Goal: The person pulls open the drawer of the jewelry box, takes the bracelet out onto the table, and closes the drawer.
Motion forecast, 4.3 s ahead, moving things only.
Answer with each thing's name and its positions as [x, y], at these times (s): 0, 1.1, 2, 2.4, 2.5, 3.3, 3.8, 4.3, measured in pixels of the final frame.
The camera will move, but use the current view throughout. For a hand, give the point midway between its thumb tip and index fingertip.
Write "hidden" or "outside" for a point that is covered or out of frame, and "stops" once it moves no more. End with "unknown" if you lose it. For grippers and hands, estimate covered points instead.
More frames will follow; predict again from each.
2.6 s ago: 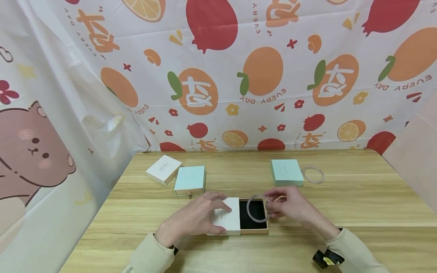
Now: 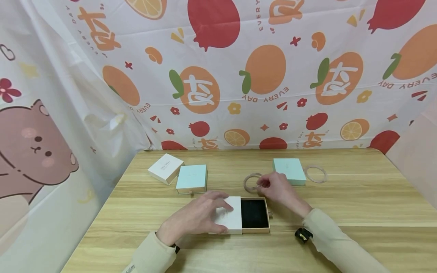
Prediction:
gray-mauve bangle bracelet: [254, 183] [260, 177] stops
right hand: [247, 189] [252, 186] [256, 197] [258, 207] [258, 208] stops

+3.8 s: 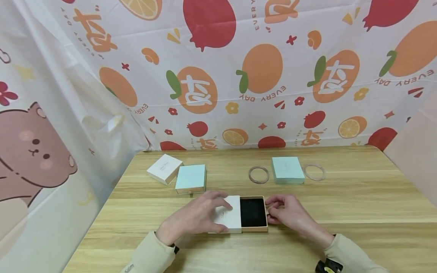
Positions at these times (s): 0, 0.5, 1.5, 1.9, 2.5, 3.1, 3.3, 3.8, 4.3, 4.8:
right hand: [257, 210] [255, 209] [252, 210] [252, 210] [250, 210] [248, 210] [248, 210] [247, 210] stops

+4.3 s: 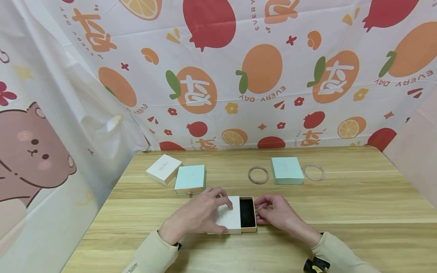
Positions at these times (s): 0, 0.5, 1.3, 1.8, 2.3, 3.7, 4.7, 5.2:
white jewelry box with drawer: [232, 215] [232, 215] [231, 215] [232, 215] [231, 215] [228, 215] [229, 211] [232, 195]
left hand: [217, 221] [216, 221] [217, 221] [217, 221] [217, 221] [216, 222] [218, 218] [222, 201]
right hand: [245, 211] [244, 211] [241, 212] [240, 211] [239, 211] [231, 214] [242, 210] [252, 209]

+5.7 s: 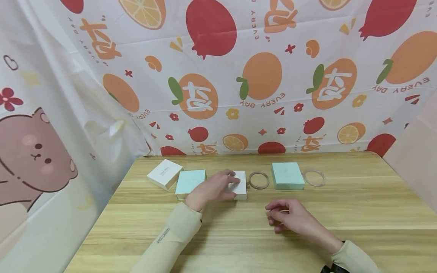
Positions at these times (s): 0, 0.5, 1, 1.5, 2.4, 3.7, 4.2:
mint jewelry box with drawer: [190, 183] [190, 183] [190, 183] [190, 183] [196, 194] [230, 225] [229, 226]
left hand: [226, 191] [228, 186] [228, 184] [202, 172] [182, 192] [219, 231] [217, 233]
right hand: [256, 213] [257, 214] [256, 215] [257, 215] [257, 216] [239, 223] [230, 226]

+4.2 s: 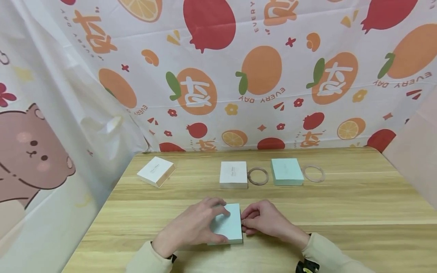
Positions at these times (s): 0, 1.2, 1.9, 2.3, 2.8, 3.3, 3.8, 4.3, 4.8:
right hand: [229, 223] [226, 221] [229, 220] [232, 220] [233, 220] [234, 220] [236, 220] stops

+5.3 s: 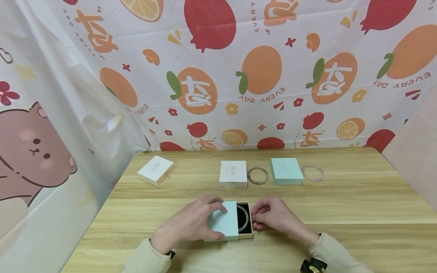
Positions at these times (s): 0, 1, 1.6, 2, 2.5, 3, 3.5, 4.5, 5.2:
right hand: [240, 219] [239, 215] [241, 215] [242, 215] [243, 215] [244, 215] [246, 214] [250, 214] [247, 205]

